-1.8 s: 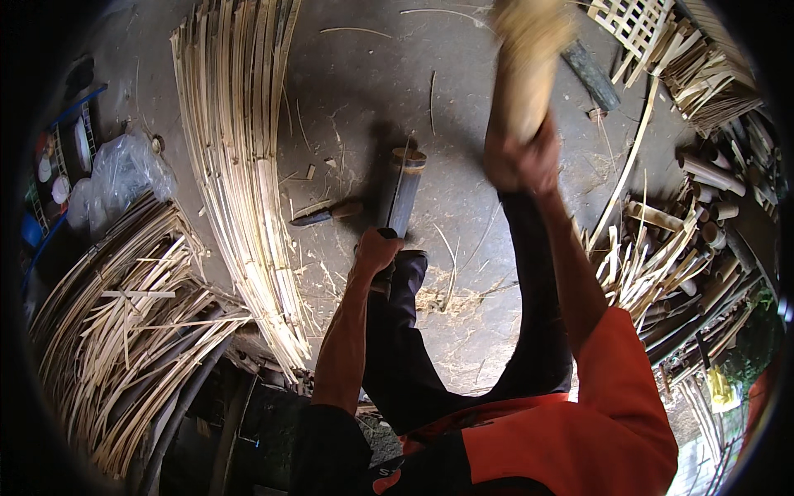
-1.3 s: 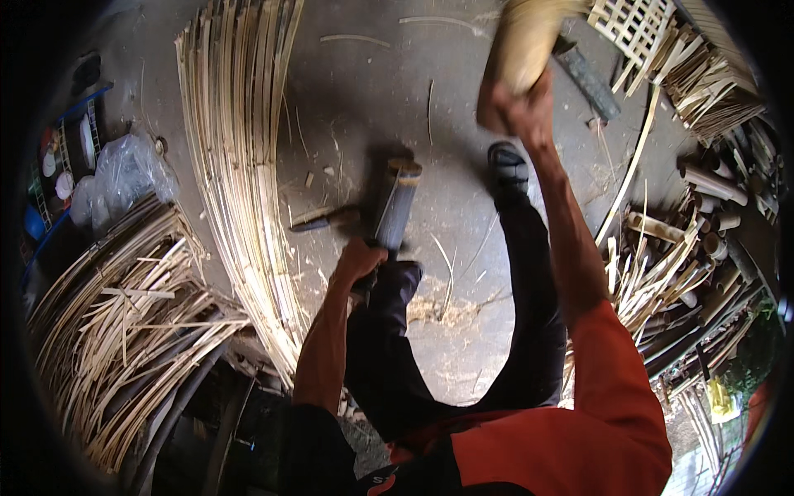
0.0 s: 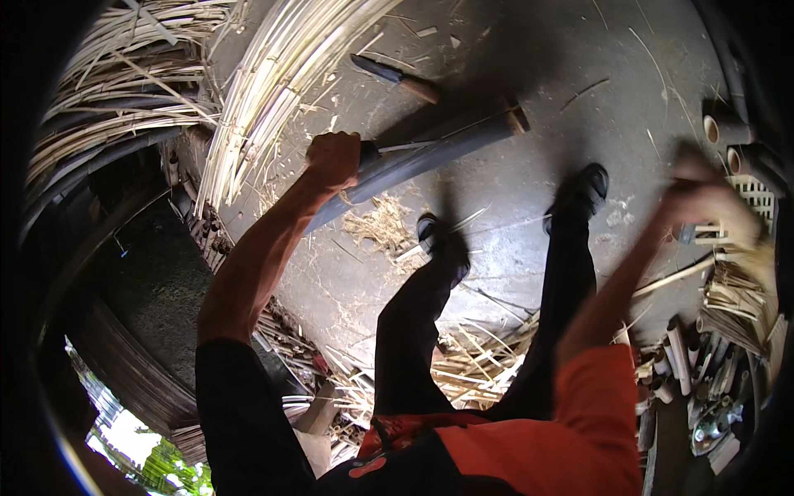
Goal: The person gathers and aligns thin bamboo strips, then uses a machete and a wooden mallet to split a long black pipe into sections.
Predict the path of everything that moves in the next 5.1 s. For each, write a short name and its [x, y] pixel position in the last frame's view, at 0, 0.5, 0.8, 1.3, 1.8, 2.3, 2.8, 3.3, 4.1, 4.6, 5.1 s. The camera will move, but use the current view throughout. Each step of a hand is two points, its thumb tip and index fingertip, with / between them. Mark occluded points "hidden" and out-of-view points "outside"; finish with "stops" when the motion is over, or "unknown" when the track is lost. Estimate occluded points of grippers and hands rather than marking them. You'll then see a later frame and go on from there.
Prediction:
wooden mallet: [726, 208] [711, 235] [386, 199] [617, 235] [647, 275] [592, 211] [466, 199] [393, 212] [474, 250] [440, 222] [425, 318]
machete with black handle: [391, 149] [353, 178] [332, 190] [327, 198] [320, 210] [320, 213] [310, 221] [300, 225] [298, 227] [289, 232] [281, 237]
left hand: [348, 173]/[348, 153] [323, 199]/[324, 184] [306, 213]/[304, 198] [299, 223]/[297, 210] [295, 227]/[295, 215] [296, 230]/[297, 219] [290, 238]/[289, 226] [283, 239]/[283, 229] [286, 236]/[285, 228] [279, 238]/[279, 235] [273, 241]/[272, 239]
right hand: [661, 153]/[658, 142] [681, 230]/[676, 209] [382, 238]/[401, 221] [529, 201]/[536, 182] [584, 246]/[584, 234] [528, 234]/[529, 225] [442, 236]/[446, 230] [408, 240]/[414, 234] [433, 215]/[447, 205] [451, 284]/[462, 265] [408, 331]/[428, 297]

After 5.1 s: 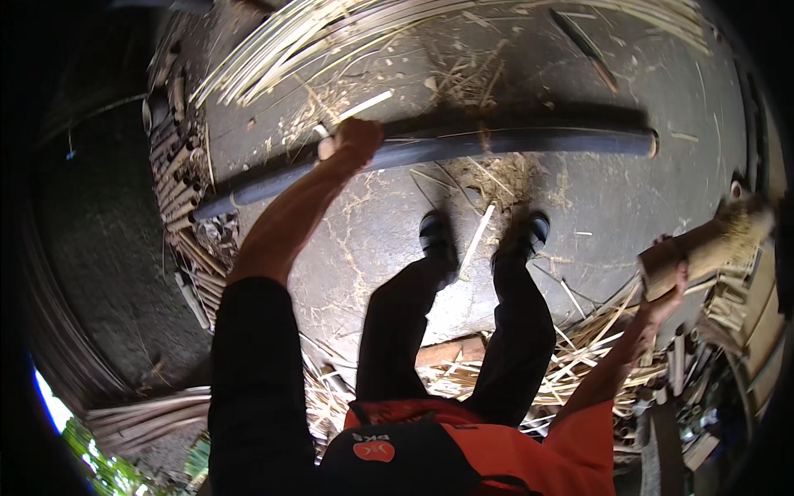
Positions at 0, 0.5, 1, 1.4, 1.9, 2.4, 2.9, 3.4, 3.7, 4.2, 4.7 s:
wooden mallet: [705, 248] [429, 167] [388, 165] [486, 178] [470, 188] [471, 186] [494, 207] [445, 228] [513, 371] [419, 378] [437, 366]
machete with black handle: [385, 141] [375, 141] [366, 141] [299, 165] [317, 174] [312, 165] [336, 176] [307, 172] [341, 246] [270, 327] [312, 361]
left hand: [366, 143]/[363, 139] [354, 154]/[353, 148] [335, 144]/[339, 134] [291, 169]/[296, 153] [300, 176]/[304, 164] [306, 168]/[308, 158] [323, 194]/[324, 180] [304, 195]/[294, 176] [304, 310]/[301, 288] [257, 376]/[255, 363] [274, 398]/[267, 382]
right hand: [683, 266]/[674, 241] [426, 188]/[435, 184] [368, 194]/[386, 186] [486, 234]/[506, 211] [432, 221]/[464, 217] [431, 216]/[464, 216] [438, 215]/[461, 215] [418, 255]/[420, 248] [492, 375]/[490, 363] [401, 382]/[402, 377] [411, 375]/[412, 368]

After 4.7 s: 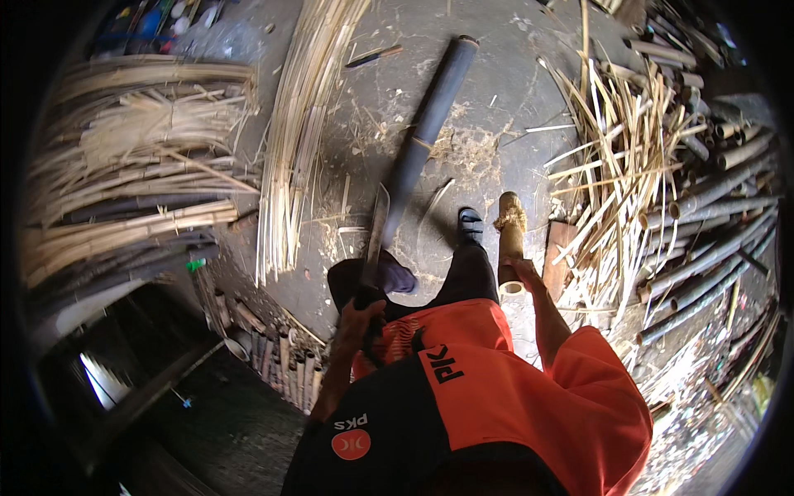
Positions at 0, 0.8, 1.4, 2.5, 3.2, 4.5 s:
wooden mallet: [510, 239] [482, 240] [444, 146] [492, 152] [487, 149] hidden
machete with black handle: [375, 246] [396, 194] [390, 166] [465, 83] [466, 88] [455, 88]
left hand: [382, 304]/[376, 305] [392, 237]/[385, 239] [394, 204]/[385, 205] [460, 108]/[447, 103] [462, 113]/[448, 108] [445, 106]/[437, 107]
right hand: [503, 263]/[505, 264] [478, 260]/[474, 260] [454, 181]/[468, 164] [482, 167]/[486, 177] [479, 164]/[487, 171] [529, 74]/[538, 60]

